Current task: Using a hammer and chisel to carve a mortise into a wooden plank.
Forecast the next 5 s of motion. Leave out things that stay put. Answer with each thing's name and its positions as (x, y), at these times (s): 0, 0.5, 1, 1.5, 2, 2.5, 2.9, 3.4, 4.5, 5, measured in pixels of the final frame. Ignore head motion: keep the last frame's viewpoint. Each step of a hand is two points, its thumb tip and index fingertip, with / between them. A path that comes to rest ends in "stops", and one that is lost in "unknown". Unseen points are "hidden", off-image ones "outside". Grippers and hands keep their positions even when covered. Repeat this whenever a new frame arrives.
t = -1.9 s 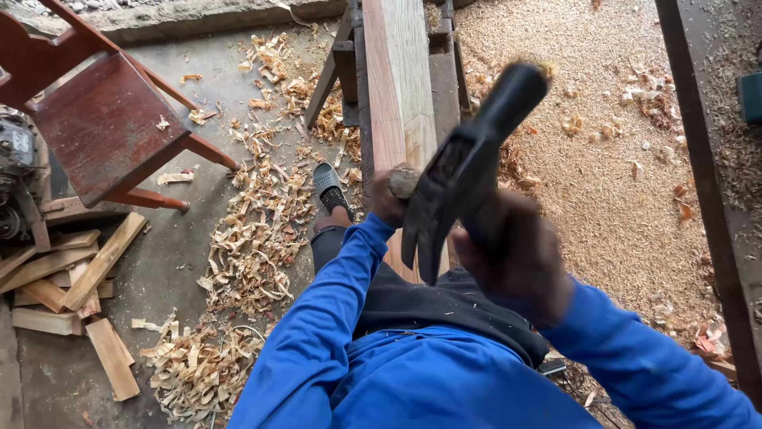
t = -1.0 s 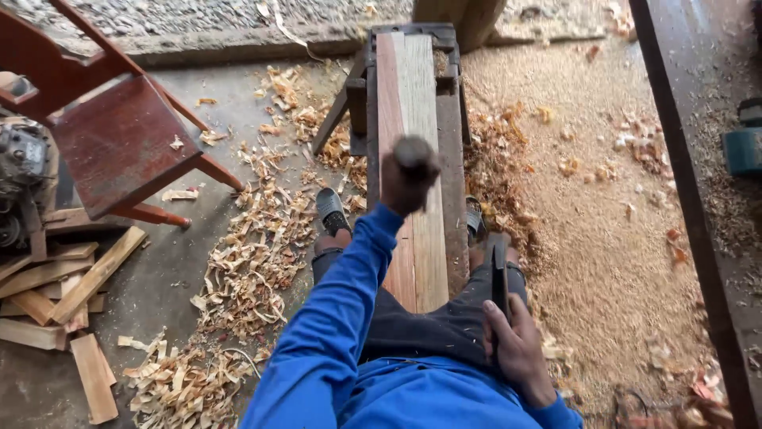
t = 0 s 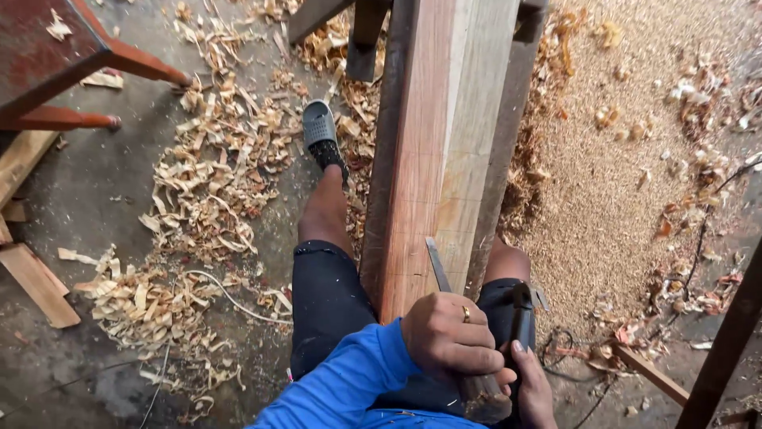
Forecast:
claw hammer: (520, 328) (522, 325) (517, 323) (545, 316) (580, 356) outside (616, 390) (560, 358) (556, 338) outside
narrow chisel: (456, 322) (451, 309) (449, 305) (468, 319) (468, 255) (466, 245) (490, 271) (497, 409) (486, 325) (479, 234)
left hand: (505, 389)/(492, 366) (500, 375)/(484, 354) (485, 367)/(482, 351) (492, 342)/(492, 322) (494, 278)/(481, 253) (500, 267)/(488, 254) (518, 293)/(520, 279) (509, 424)/(523, 422) (498, 346)/(517, 331) (517, 258)/(516, 230)
right hand: (520, 345)/(503, 352) (521, 341)/(504, 347) (518, 339)/(502, 344) (536, 344)/(528, 327) (568, 414)/(612, 395) outside (581, 428)/(589, 413) (547, 369)/(536, 370) (550, 351)/(539, 354) outside

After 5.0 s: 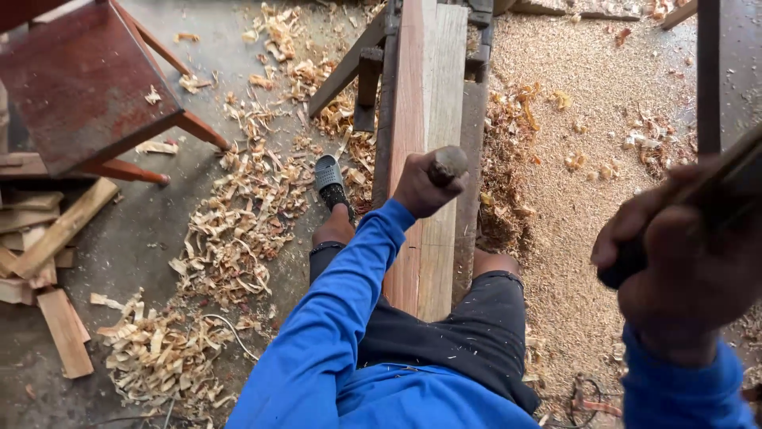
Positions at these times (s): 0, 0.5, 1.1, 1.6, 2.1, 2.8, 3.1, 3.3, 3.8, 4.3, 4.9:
claw hammer: (714, 185) (585, 128) (537, 275) outside outside outside outside outside (569, 322) (515, 321) (535, 320)
narrow chisel: (439, 174) (439, 167) (452, 231) (432, 290) (445, 231) stops
wide chisel: hidden hidden hidden hidden outside outside outside outside (498, 271) (409, 201) (468, 285)
left hand: (466, 178)/(462, 160) (466, 174)/(461, 163) (476, 237)/(470, 229) (440, 296)/(453, 300) (422, 282)/(431, 284) (444, 281)/(457, 274) (501, 325)/(520, 293) (578, 376)/(614, 361) (516, 291)/(522, 288) (452, 203)/(438, 179) (506, 305)/(513, 295)
right hand: (657, 215)/(657, 189) (562, 198)/(578, 188) (521, 299)/(518, 300) (625, 416)/outside outside outside outside outside (544, 338)/(535, 326) (500, 333)/(492, 328) (521, 325)/(513, 324)

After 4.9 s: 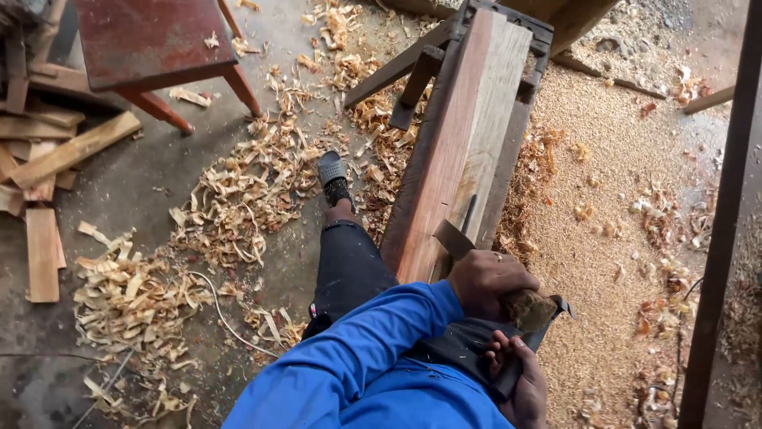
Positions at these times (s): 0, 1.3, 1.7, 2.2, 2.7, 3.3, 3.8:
claw hammer: (533, 340) (519, 350) (519, 350) (519, 351) (520, 347) (533, 320) hidden
wide chisel: (491, 274) (485, 267) (485, 266) (484, 265) (484, 264) (495, 235) (494, 219)
left hand: (525, 298)/(536, 288) (527, 289)/(534, 279) (525, 289)/(535, 278) (525, 284)/(533, 275) (527, 283)/(532, 274) (540, 245)/(533, 222) (540, 215)/(530, 196)
right hand: (519, 342)/(510, 340) (521, 331)/(511, 329) (521, 329)/(511, 329) (520, 327)/(511, 326) (520, 326)/(511, 325) (522, 325)/(515, 325) (674, 284)/(637, 293)

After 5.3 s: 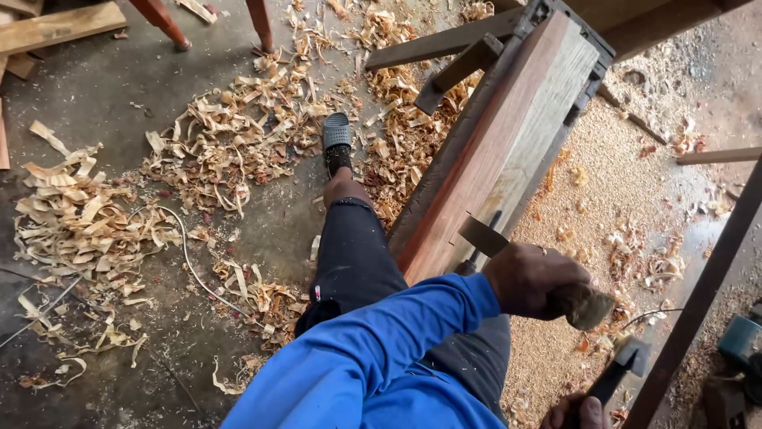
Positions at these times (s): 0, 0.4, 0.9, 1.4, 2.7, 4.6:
claw hammer: (607, 381) (601, 375) (592, 369) (588, 366) (581, 358) hidden
wide chisel: (530, 271) (525, 263) (523, 261) (521, 259) (520, 258) (526, 239)
left hand: (581, 301)/(586, 281) (577, 288)/(577, 269) (574, 287)/(575, 268) (574, 282)/(572, 264) (573, 282)/(572, 260) (585, 256)/(578, 232)
right hand: (591, 398)/(573, 397) (591, 394)/(569, 389) (584, 387)/(563, 382) (581, 384)/(559, 380) (577, 376)/(552, 374) (683, 352)/(664, 354)

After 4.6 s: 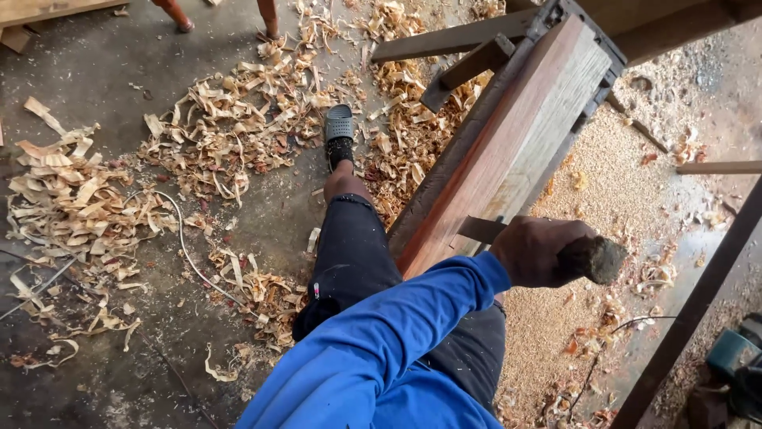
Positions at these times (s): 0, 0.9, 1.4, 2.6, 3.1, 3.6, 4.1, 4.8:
claw hammer: hidden (462, 270) (494, 274) (514, 290) (516, 293) (557, 304) (743, 366) (609, 333)
narrow chisel: (482, 244) (447, 276) hidden (480, 258) stops
wide chisel: (536, 244) (484, 196) (460, 227) (513, 219) (517, 221) (520, 219) (545, 231) (549, 189)
left hand: (595, 265)/(590, 240) (531, 202)/(525, 181) (479, 199)/(473, 184) (527, 227)/(526, 208) (533, 226)/(532, 208) (534, 233)/(542, 218) (562, 255)/(561, 238) (566, 218)/(569, 201)
right hand: (693, 370)/(672, 370) (430, 284)/(456, 294) (470, 283)/(495, 293) (499, 287)/(493, 293) (501, 288)/(494, 295) (536, 305)/(533, 305) (683, 388)/(719, 379) (587, 357)/(581, 354)

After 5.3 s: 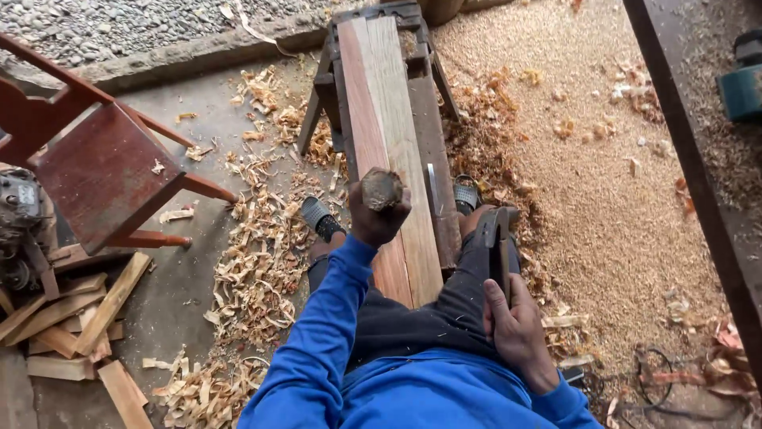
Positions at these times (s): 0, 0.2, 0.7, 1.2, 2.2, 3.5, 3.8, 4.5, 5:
claw hammer: (500, 262) (494, 262) (488, 261) (486, 259) (484, 250) (459, 224) (503, 258) (498, 260) (493, 256)
wide chisel: (380, 197) (381, 200) (381, 200) (381, 201) (395, 207) (387, 173) (373, 139) (374, 173) (382, 185)
left hand: (410, 196)/(397, 182) (408, 195)/(395, 186) (408, 192)/(398, 185) (409, 195)/(397, 186) (424, 202)/(414, 192) (407, 168)/(402, 155) (390, 137)/(363, 104) (403, 166)/(392, 162) (409, 179)/(395, 164)
right hand: (489, 283)/(488, 292) (486, 284)/(486, 294) (479, 285)/(482, 297) (477, 283)/(479, 292) (475, 273)/(477, 283) (460, 259)/(471, 232) (495, 282)/(495, 295) (494, 276)/(491, 291) (491, 270)/(488, 284)

